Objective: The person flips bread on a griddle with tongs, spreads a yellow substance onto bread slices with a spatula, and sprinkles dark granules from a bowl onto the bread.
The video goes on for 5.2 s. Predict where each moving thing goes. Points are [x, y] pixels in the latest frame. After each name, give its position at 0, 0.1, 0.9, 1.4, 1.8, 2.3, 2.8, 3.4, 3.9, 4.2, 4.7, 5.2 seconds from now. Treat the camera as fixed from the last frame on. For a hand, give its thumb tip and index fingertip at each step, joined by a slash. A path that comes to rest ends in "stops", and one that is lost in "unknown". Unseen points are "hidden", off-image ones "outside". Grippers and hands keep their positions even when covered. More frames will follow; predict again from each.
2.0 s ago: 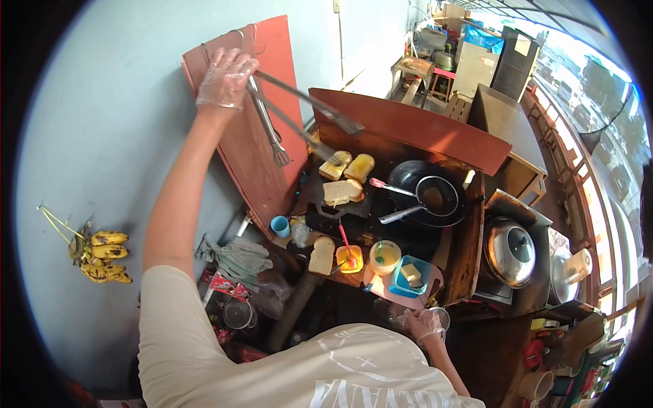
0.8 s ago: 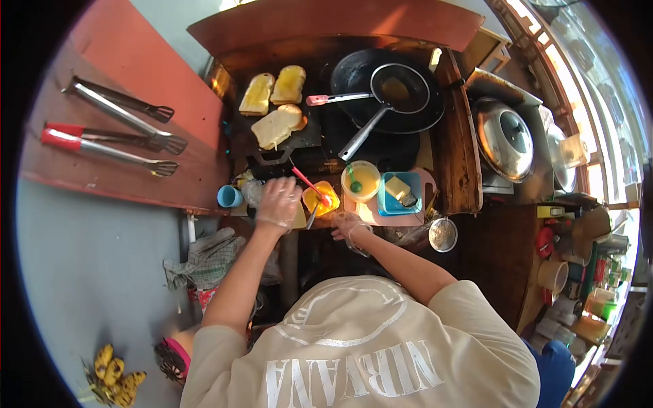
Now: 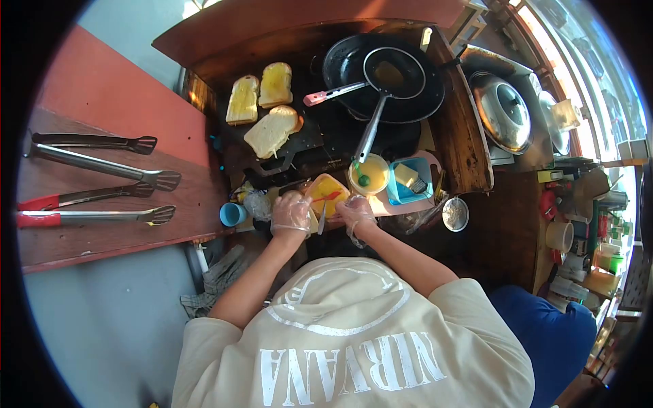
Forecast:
red silicone spatula: [322, 199] [321, 201] [262, 160] [256, 139] [276, 137] [269, 140] [259, 154] [301, 181] [240, 157] [243, 163] [227, 150] [241, 146]
square tub of yellow spread: [326, 195] [325, 190] [300, 163] [310, 172] [315, 174] [317, 178] [319, 176] [306, 170] [298, 168] [302, 173] [315, 182] [312, 183]
left hand: [306, 208]/[307, 204] [308, 210]/[307, 207] [251, 181]/[249, 176] [255, 161]/[254, 155] [268, 161]/[271, 150] [264, 161]/[265, 149] [246, 180]/[250, 167] [285, 194]/[286, 189] [233, 172]/[233, 168] [233, 180]/[234, 175] [219, 170]/[220, 163] [236, 159]/[238, 155]
right hand: [337, 204]/[339, 207] [334, 201]/[337, 204] [311, 169]/[311, 177] [322, 176]/[323, 185] [327, 180]/[328, 187] [330, 183]/[330, 191] [331, 181]/[332, 188] [316, 178]/[322, 179] [310, 175]/[312, 181] [316, 179]/[317, 185] [327, 190]/[329, 193] [325, 190]/[325, 196]

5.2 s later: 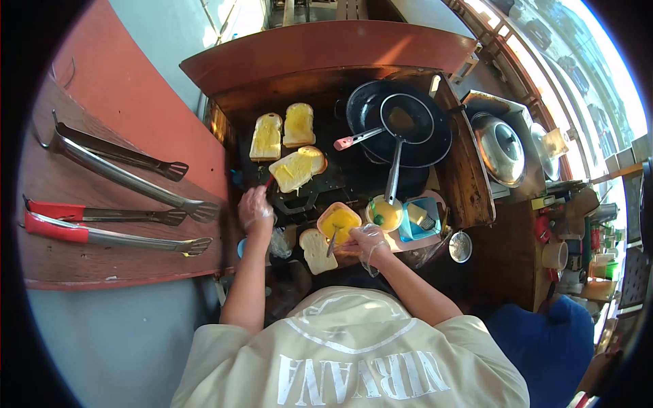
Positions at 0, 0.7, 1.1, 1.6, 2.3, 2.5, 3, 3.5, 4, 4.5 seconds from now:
red silicone spatula: [268, 184] [322, 217] [303, 207] [290, 153] [302, 147] [302, 146] [327, 208] [308, 193] [278, 145] [332, 211]
square tub of yellow spread: [339, 222] [322, 205] [323, 199] [329, 206] [332, 212] [331, 212] [329, 202] [331, 192] [332, 205] [334, 203]
left hand: [263, 195]/[265, 192] [305, 228]/[303, 224] [288, 217]/[291, 214] [276, 163]/[277, 161] [290, 159]/[290, 155] [292, 161]/[293, 157] [314, 213]/[312, 211] [291, 205]/[293, 203] [273, 158]/[275, 156] [318, 217]/[316, 215]
right hand: [351, 229]/[350, 234] [332, 212]/[335, 215] [333, 208]/[336, 211] [340, 215]/[342, 219] [343, 219]/[345, 222] [342, 220]/[344, 223] [338, 213]/[341, 214] [340, 202]/[342, 205] [344, 212]/[344, 218] [343, 212]/[344, 217]

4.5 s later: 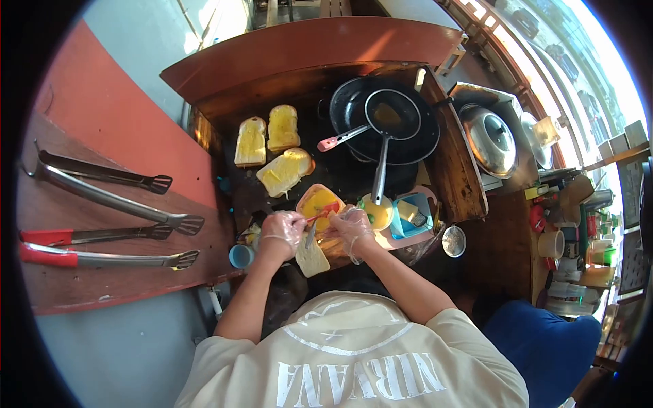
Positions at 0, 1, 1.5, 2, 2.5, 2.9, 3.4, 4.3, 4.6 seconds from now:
red-handled metal tongs: [104, 250] [104, 250] [104, 250] [104, 250] [104, 250] [91, 264] [252, 258] [224, 182] [228, 243]
red silicone spatula: [319, 214] [275, 187] [314, 182] [436, 213] [416, 170] [417, 173] stops
square tub of yellow spread: [320, 206] [346, 222] [383, 222] [429, 206] [427, 179] stops
left hand: [305, 221]/[303, 219] [270, 204]/[268, 197] [304, 208]/[302, 203] [421, 227]/[417, 206] [160, 271]/[148, 229] [62, 276]/[63, 266] [269, 287]/[264, 278] [220, 209]/[211, 188] [232, 277]/[220, 261]
right hand: [331, 214]/[332, 219] [360, 232]/[361, 233] [393, 234]/[390, 235] [438, 216]/[434, 219] [431, 183]/[427, 184] [431, 183]/[428, 186] [433, 191]/[435, 194] [448, 217]/[442, 220] [430, 226]/[426, 230]

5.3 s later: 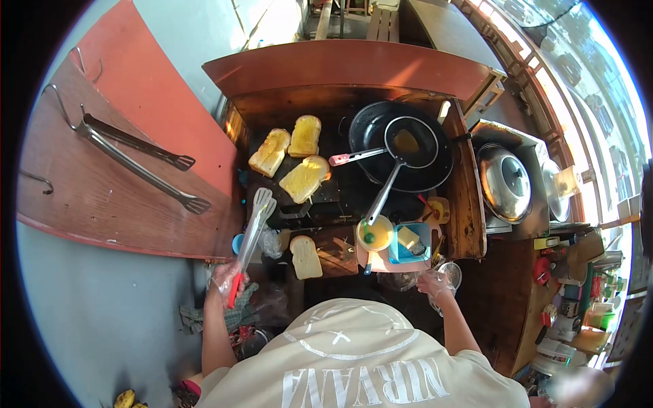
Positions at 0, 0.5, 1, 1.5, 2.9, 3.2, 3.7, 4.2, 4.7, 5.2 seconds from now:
red-handled metal tongs: [250, 243] [263, 193] [279, 163] [275, 168] [280, 210] [275, 194] [249, 199] [234, 256] [154, 185] [134, 203]
left hand: [241, 260]/[246, 268] [253, 203]/[254, 212] [274, 172]/[271, 183] [258, 185]/[261, 167] [270, 224]/[266, 234] [259, 216]/[259, 211] [229, 221]/[234, 201] [208, 320]/[199, 305] [77, 201]/[79, 184] [113, 225]/[117, 198]
right hand: [422, 273]/[423, 275] [429, 291]/[429, 294] [422, 304]/[423, 307] [420, 296]/[420, 293] [411, 303]/[416, 307] [408, 315]/[413, 318] [391, 287]/[398, 286] [368, 280]/[376, 276] [375, 283]/[384, 276] [355, 288]/[368, 278]

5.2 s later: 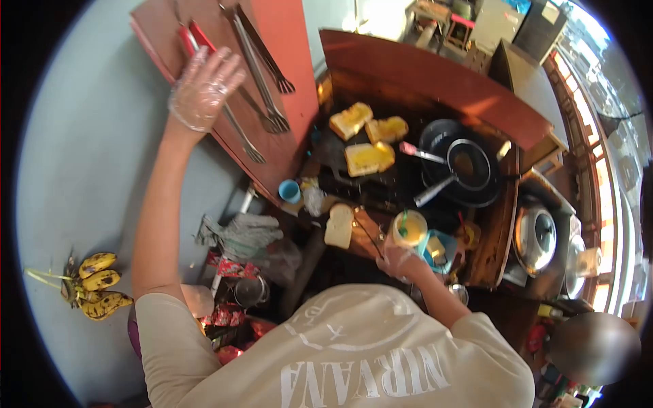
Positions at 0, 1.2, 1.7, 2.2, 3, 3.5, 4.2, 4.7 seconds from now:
red silicone spatula: [462, 223] [462, 223] [462, 223] [462, 223] [479, 235] [441, 252] [348, 236] [350, 239]
square tub of yellow spread: [468, 235] [468, 235] [468, 235] [468, 235] [481, 234] [461, 250] [371, 250] [378, 263]
white bread slice: [339, 226] [366, 228] stops
left hand: [220, 88]/[240, 69] [352, 227]/[351, 216] [339, 224]/[330, 207] [467, 230]/[470, 227] [480, 235]/[478, 235] [432, 247]/[431, 249] [332, 237]/[333, 238] [327, 240]/[333, 237]
right hand: [379, 260]/[393, 258] [372, 235]/[373, 237] [378, 255]/[380, 256] [464, 251]/[461, 254] [474, 243]/[472, 240] [454, 263]/[453, 261] [371, 259]/[368, 263] [378, 274]/[378, 276]

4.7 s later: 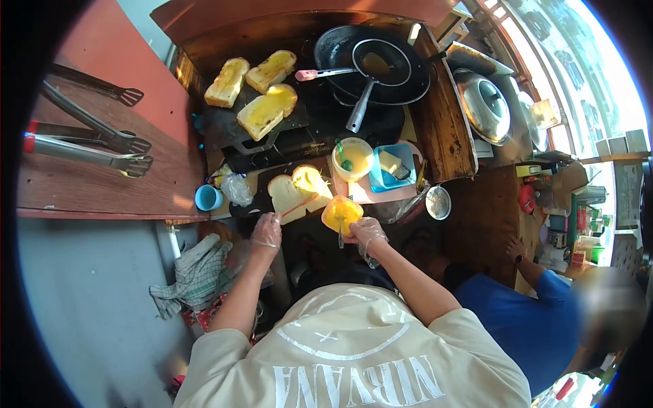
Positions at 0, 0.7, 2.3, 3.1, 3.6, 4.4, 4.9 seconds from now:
red silicone spatula: [297, 207] [302, 201] [326, 214] [424, 114] [426, 118] hidden hidden
square tub of yellow spread: [342, 214] [341, 211] [355, 221] [425, 133] [434, 138] hidden hidden
brown paper takeaway box: [563, 188] [563, 188] [563, 188] [563, 188] [563, 188] [566, 190] [576, 204]
left hand: [275, 223]/[279, 216] [278, 216]/[283, 209] [293, 224]/[298, 219] [316, 246]/[319, 229] [313, 255]/[315, 244] [428, 216]/[419, 208] [442, 214]/[433, 208]
right hand: [349, 224]/[350, 226] [349, 223]/[348, 223] [360, 231]/[359, 235] [424, 139]/[417, 142] [426, 167]/[426, 167] [564, 195]/[561, 196] [575, 195]/[569, 196]

